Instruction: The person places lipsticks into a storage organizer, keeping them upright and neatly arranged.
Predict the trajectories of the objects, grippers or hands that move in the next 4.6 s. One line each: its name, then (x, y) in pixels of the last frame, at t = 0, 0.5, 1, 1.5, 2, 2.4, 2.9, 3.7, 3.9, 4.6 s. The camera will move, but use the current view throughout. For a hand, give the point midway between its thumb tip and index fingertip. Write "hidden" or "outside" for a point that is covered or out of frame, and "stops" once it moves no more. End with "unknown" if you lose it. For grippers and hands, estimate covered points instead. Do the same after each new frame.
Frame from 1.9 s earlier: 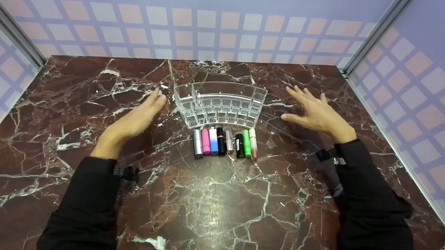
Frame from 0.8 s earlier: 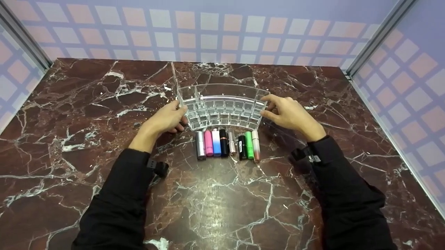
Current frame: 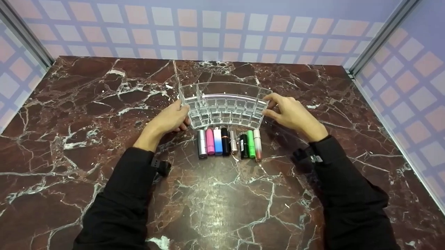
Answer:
right hand: (261, 104) (261, 103) (257, 111) (256, 132) (259, 137) stops

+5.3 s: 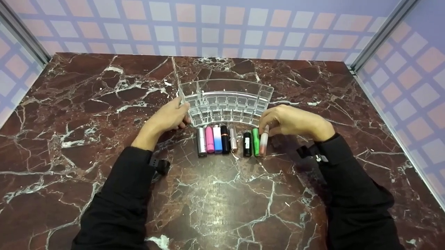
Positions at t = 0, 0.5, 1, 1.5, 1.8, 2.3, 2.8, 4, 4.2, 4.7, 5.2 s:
white and coral gradient lipstick: (264, 141) (263, 140) (263, 140) (257, 126) (249, 110) (241, 109) (238, 108) (236, 107) (237, 106) (239, 108) (243, 112)
green lipstick: (257, 142) (265, 147) (265, 147) (267, 142) (272, 142) (282, 142) stops
left hand: (183, 97) (185, 97) (184, 97) (184, 90) (188, 82) (221, 100) (225, 113) (218, 113) (218, 113) (224, 121) (231, 128)
right hand: (262, 133) (262, 132) (263, 132) (259, 120) (252, 107) (249, 105) (246, 102) stops

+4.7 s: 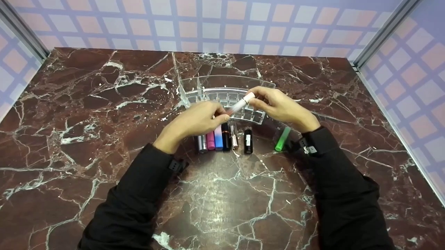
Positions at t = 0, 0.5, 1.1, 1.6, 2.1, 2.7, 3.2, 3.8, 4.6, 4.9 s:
white and coral gradient lipstick: (240, 105) (244, 109) (245, 115) (245, 116) (246, 116) (248, 113) (255, 97) (262, 84) (266, 88) (265, 90)
left hand: (225, 118) (231, 125) (239, 134) (239, 135) (241, 135) (241, 132) (233, 120) (204, 105) (186, 102) (187, 103)
right hand: (245, 99) (246, 98) (243, 100) (242, 100) (242, 99) (243, 95) (255, 79) (264, 69) (265, 75) (265, 75)

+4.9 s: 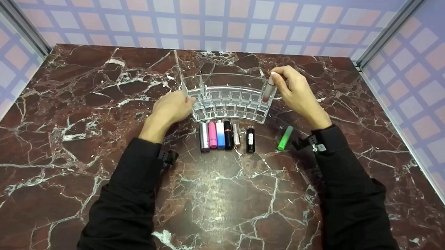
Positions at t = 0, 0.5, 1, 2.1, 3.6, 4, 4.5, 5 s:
left hand: (189, 101) (189, 101) (189, 102) (189, 102) (189, 102) (189, 102) (190, 102) (199, 116)
right hand: (269, 74) (267, 76) (266, 79) (262, 87) (264, 115) stops

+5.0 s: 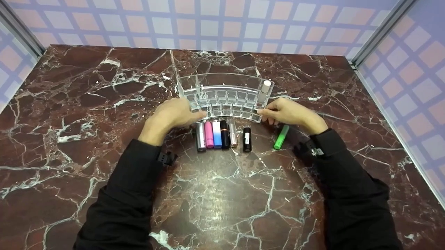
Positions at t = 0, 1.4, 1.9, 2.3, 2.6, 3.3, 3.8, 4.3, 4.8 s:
silver lipstick: (200, 138) (198, 139) (197, 139) (201, 132) (207, 120) (216, 104) (224, 102) (236, 106) (239, 108)
left hand: (195, 116) (194, 127) (194, 126) (196, 118) (197, 110) (203, 95) (214, 93) (228, 97) (231, 100)
right hand: (259, 115) (259, 115) (259, 115) (259, 115) (260, 115) (259, 115) (249, 109) (241, 112) (245, 121)

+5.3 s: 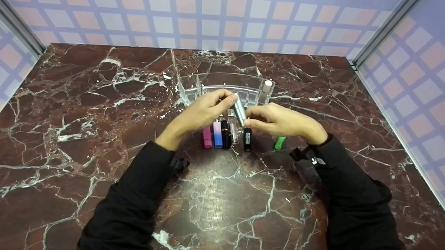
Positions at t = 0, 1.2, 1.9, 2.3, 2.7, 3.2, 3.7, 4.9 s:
silver lipstick: (239, 110) (237, 113) (236, 114) (236, 114) (234, 108) (227, 95) (214, 89) (196, 86)
left hand: (233, 102) (234, 100) (235, 98) (235, 98) (234, 93) (225, 82) (214, 80) (194, 76)
right hand: (244, 123) (242, 129) (239, 131) (239, 130) (240, 126) (251, 115) (255, 116) (257, 114)

